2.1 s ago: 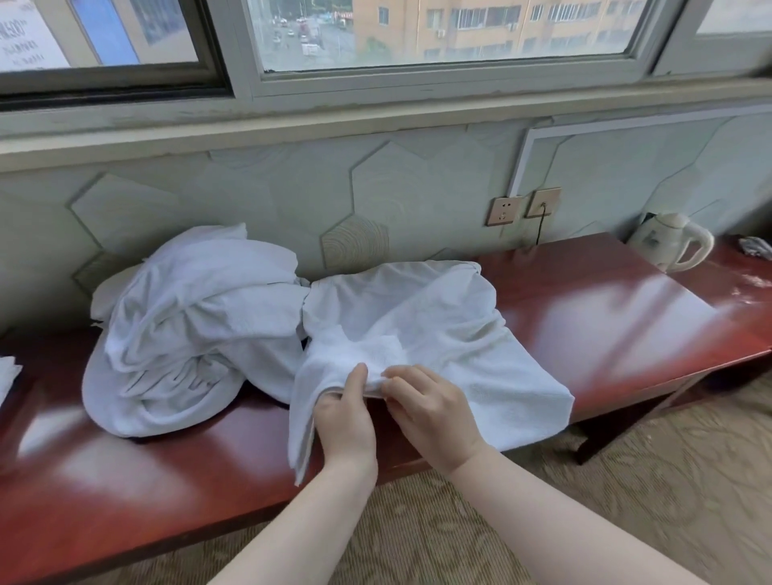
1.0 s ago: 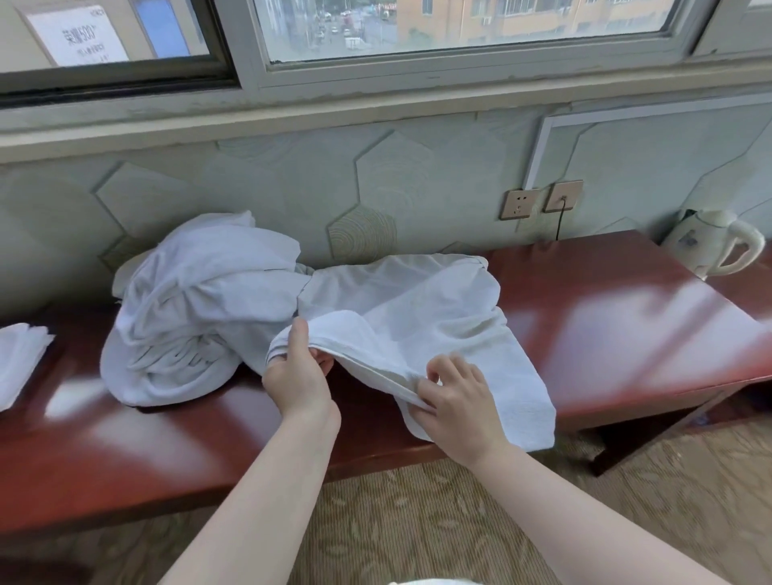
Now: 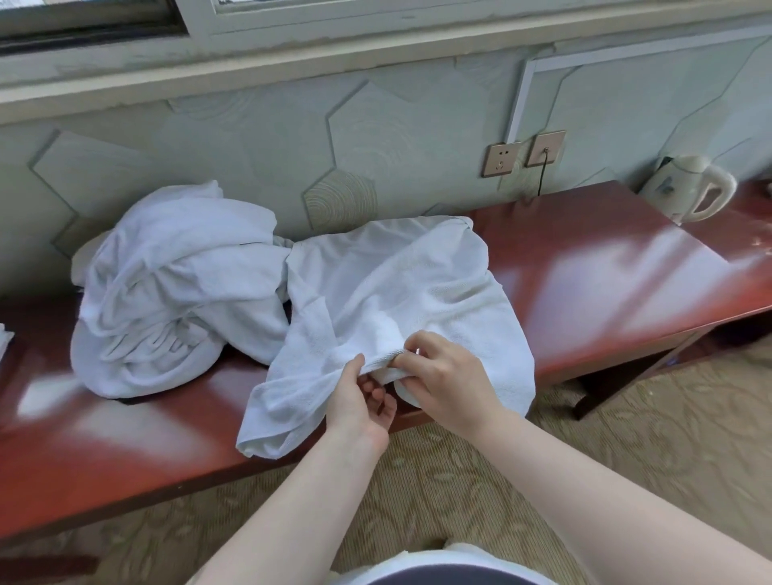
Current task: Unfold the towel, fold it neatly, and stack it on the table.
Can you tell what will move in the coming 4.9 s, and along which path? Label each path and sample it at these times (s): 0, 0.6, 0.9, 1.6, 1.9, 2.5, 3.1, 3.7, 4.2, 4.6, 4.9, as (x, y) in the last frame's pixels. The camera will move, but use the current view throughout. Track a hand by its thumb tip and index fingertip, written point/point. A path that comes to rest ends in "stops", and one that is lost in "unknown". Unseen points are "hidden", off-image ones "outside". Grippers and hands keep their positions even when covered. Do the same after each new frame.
white towel: (392, 308) (384, 309) (391, 309) (391, 289) (393, 291) (403, 319) (395, 326) (390, 326) (390, 327) (408, 329) (419, 319)
left hand: (370, 354)/(374, 371) (380, 361)/(395, 379) (369, 342)/(367, 376) (298, 305)/(310, 324) (297, 294)/(314, 308) (287, 349)/(293, 358) (274, 353)/(279, 366) (275, 357)/(277, 371) (276, 358)/(290, 370) (287, 366)/(300, 375) (324, 359)/(341, 371)
right hand: (411, 376)/(406, 374) (411, 371)/(392, 374) (399, 385)/(427, 390) (482, 368)/(495, 372) (470, 395)/(493, 405) (428, 449)/(454, 456) (463, 463)/(469, 458) (491, 461)/(494, 462) (495, 441)/(508, 440) (569, 441)/(567, 432) (601, 418)/(599, 401)

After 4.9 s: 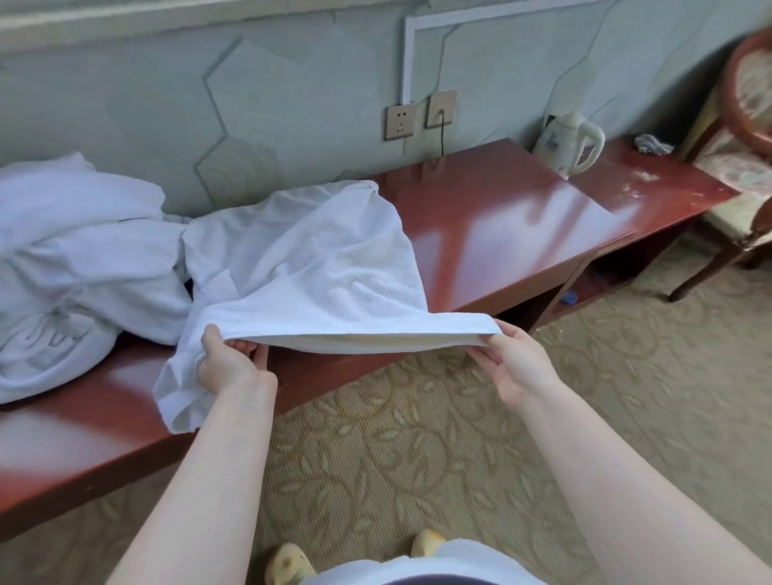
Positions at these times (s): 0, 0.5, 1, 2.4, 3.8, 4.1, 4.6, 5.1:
white towel: (308, 271) (320, 292) (312, 296) (293, 256) (296, 239) (299, 249) (291, 251) (293, 252)
left hand: (216, 323)/(233, 331) (279, 348)/(285, 351) (304, 347)/(309, 345) (248, 292)/(239, 287) (280, 274)/(278, 286) (270, 265)/(274, 286) (208, 220)/(213, 220) (184, 279)/(200, 278)
right hand: (479, 339)/(479, 326) (486, 326)/(469, 308) (443, 294)/(431, 288) (282, 254)/(288, 257) (251, 266)/(257, 273) (279, 277)/(286, 271) (376, 341)/(370, 334) (406, 299)/(402, 281)

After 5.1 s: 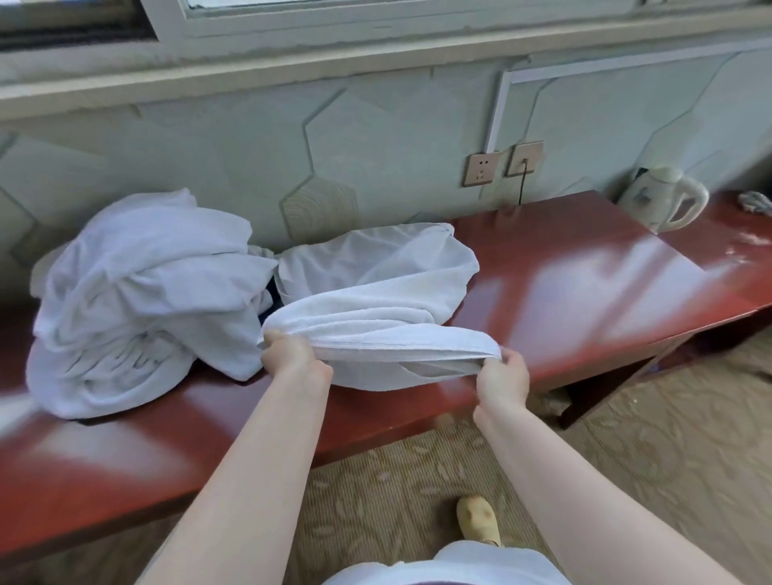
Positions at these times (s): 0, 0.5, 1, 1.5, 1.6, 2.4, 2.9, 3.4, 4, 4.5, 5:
white towel: (376, 305) (394, 288) (415, 141) outside outside outside outside outside outside outside hidden
left hand: (269, 324)/(281, 323) (287, 288)/(265, 282) (289, 14)/(310, 1) outside outside outside outside outside unknown
right hand: (490, 368)/(487, 347) (526, 305)/(517, 286) (597, 24)/(575, 29) outside outside outside outside outside outside unknown

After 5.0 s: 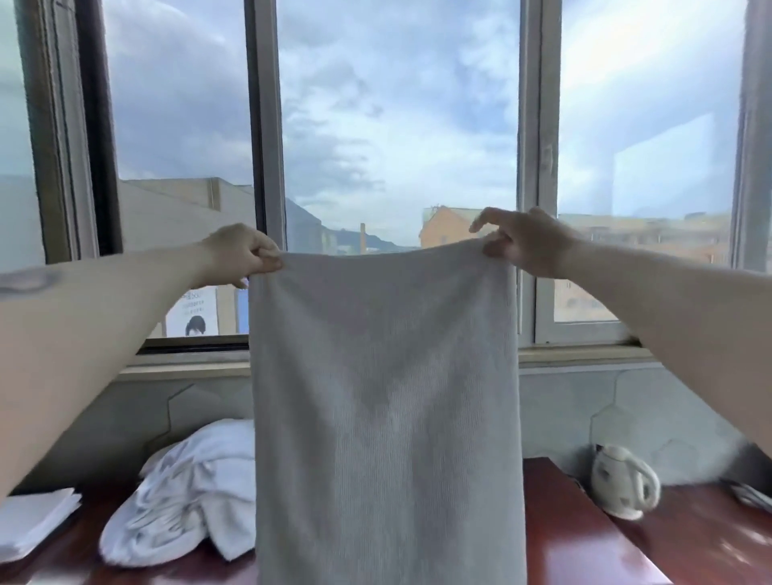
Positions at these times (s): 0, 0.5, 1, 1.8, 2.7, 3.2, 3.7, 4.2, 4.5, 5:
white towel: (387, 422) (456, 474) (530, 487) (530, 459) (476, 449) (393, 513) (334, 549) (367, 527) (387, 524) (425, 518)
left hand: (280, 263)/(268, 274) (335, 255)/(327, 265) (373, 242)/(387, 244) (437, 342)/(437, 341) (395, 443)/(399, 438) (293, 518)/(302, 521) (228, 565)/(225, 564) (376, 511)/(363, 508) (435, 544)/(431, 511) (540, 558)/(529, 537)
right hand: (488, 249)/(477, 234) (572, 249)/(563, 266) (653, 255)/(640, 252) (580, 325)/(577, 324) (444, 370)/(438, 367) (343, 443)/(343, 446) (287, 479)/(287, 472) (439, 530)/(446, 510) (519, 549)/(553, 556) (544, 543)/(550, 533)

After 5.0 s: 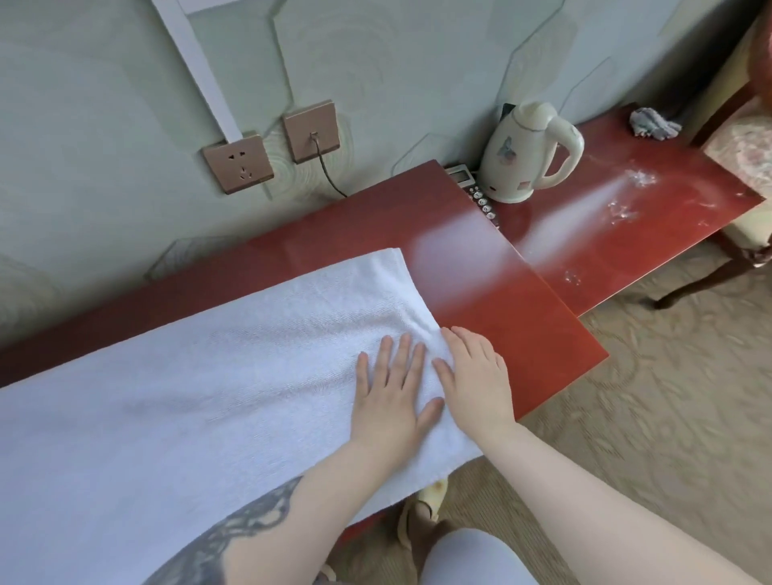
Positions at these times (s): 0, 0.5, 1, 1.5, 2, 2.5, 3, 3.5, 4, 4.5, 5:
white towel: (223, 416) (258, 397) (242, 386) (249, 384) (275, 381) (279, 380) (268, 390) (310, 385) (339, 345) (343, 337) (337, 339)
left hand: (435, 397)/(414, 348) (512, 459)/(467, 359) (393, 320)/(388, 341) (383, 292)/(387, 315) (461, 353)/(457, 381) (438, 301)/(444, 289) (527, 394)/(519, 396) (406, 263)/(429, 260) (402, 237)/(407, 235) (404, 232)/(409, 231) (406, 253)/(413, 248)
right hand: (438, 361)/(446, 333) (478, 355)/(505, 377) (473, 334)/(518, 363) (489, 370)/(499, 363) (501, 360)/(508, 369) (504, 365)/(506, 369) (513, 378)/(516, 386) (475, 364)/(481, 344) (482, 370)/(503, 383) (477, 370)/(487, 379) (488, 356)/(504, 353)

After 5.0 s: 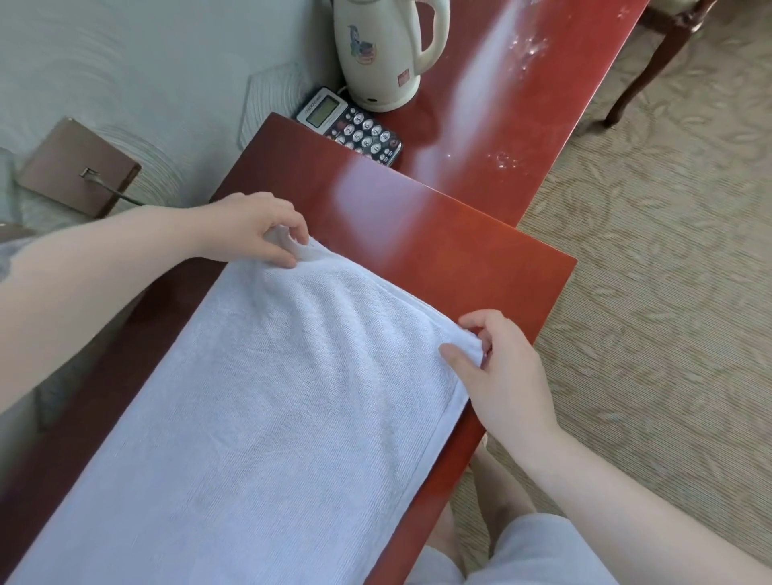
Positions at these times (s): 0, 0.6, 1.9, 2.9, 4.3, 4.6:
white towel: (259, 428) (248, 448) (213, 470) (239, 435) (287, 387) (283, 384)
left hand: (296, 261)/(301, 249) (323, 349)/(297, 300) (427, 366)/(434, 347) (447, 335)/(439, 323) (279, 263)/(263, 233) (266, 235)/(280, 212)
right hand: (442, 345)/(458, 331) (484, 330)/(487, 337) (418, 376)/(419, 359) (461, 354)/(465, 344) (473, 353)/(469, 351) (466, 330)/(457, 323)

